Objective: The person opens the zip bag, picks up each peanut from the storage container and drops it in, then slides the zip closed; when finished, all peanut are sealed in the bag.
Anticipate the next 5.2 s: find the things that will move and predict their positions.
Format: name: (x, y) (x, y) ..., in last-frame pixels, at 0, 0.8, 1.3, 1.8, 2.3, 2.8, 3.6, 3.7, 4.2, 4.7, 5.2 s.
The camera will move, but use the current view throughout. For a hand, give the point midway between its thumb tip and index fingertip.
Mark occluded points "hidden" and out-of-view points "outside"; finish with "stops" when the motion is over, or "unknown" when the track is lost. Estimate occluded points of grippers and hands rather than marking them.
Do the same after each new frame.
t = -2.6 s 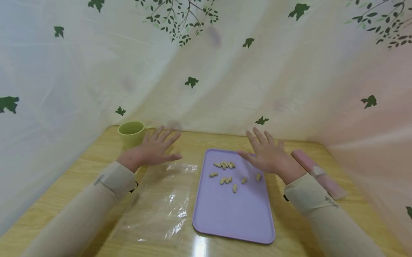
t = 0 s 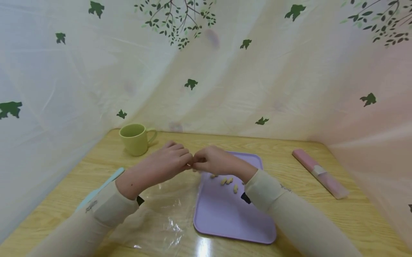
clear plastic zip bag: (161, 203) (177, 197) (179, 171) (177, 165) (177, 166) (178, 167) (175, 173) stops
left hand: (189, 167) (198, 173) (192, 160) unknown
right hand: (192, 168) (207, 158) (216, 155) (213, 157) (211, 161) (211, 165) (233, 157) (237, 156) (238, 161) (236, 161) (235, 166)

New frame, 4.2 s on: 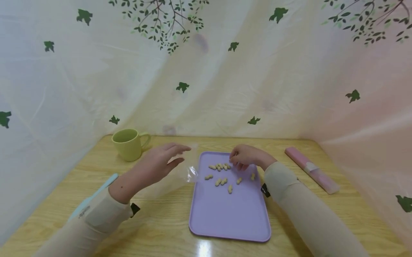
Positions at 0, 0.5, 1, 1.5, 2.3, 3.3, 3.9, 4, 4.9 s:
peanut in shell: (229, 167) (229, 167) (228, 166) (227, 167) (218, 159) (200, 157) (188, 173) stops
right hand: (230, 161) (229, 161) (228, 166) (229, 166) (217, 156) (200, 157) (246, 165) (250, 169) (252, 176)

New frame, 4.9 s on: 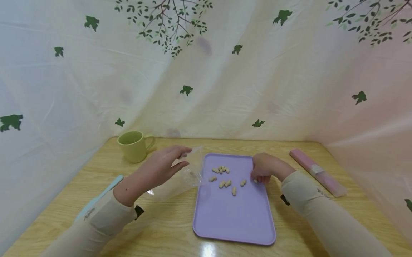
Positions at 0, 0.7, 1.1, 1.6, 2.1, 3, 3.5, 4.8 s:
peanut in shell: (255, 180) (253, 179) (246, 168) (228, 161) (210, 160) hidden hidden hidden
right hand: (256, 178) (253, 177) (246, 166) (228, 158) (211, 157) (215, 153) (243, 170) (241, 182)

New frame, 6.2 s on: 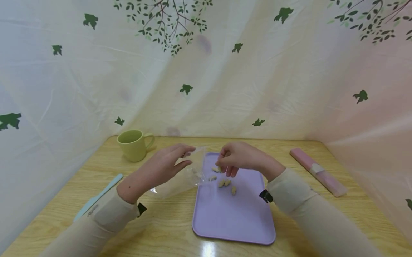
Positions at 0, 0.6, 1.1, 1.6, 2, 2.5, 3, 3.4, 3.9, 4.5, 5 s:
peanut in shell: (220, 169) (207, 167) (204, 166) hidden hidden hidden hidden hidden hidden hidden hidden
peanut in shell: (227, 170) (227, 170) (227, 170) (227, 170) (227, 170) (227, 170) (227, 170) (226, 170) (226, 170) (227, 168) (222, 163)
right hand: (219, 167) (209, 164) (204, 165) (212, 158) (221, 153) (226, 157) (229, 170) (228, 171) (228, 170) (229, 167) (222, 162)

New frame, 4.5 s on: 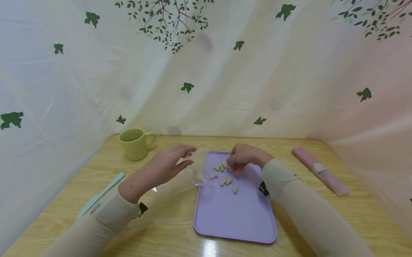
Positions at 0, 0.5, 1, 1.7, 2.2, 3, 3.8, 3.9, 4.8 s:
peanut in shell: (229, 167) (223, 162) (207, 169) hidden hidden hidden hidden hidden hidden
peanut in shell: (236, 189) (236, 189) (236, 189) (236, 189) (236, 189) (236, 189) (235, 191) (235, 191) (215, 168)
right hand: (230, 166) (223, 160) (207, 167) (208, 158) (227, 157) (235, 186) (234, 190) (234, 190) (216, 167)

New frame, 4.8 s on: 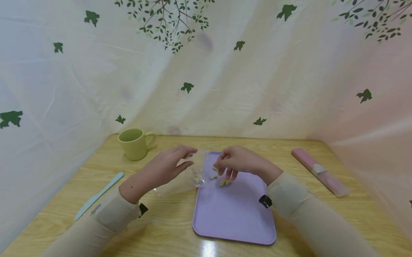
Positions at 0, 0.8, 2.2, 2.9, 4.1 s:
peanut in shell: hidden hidden (223, 167) (218, 158) hidden
right hand: (216, 168) (208, 160) (224, 169) (218, 160) (222, 156)

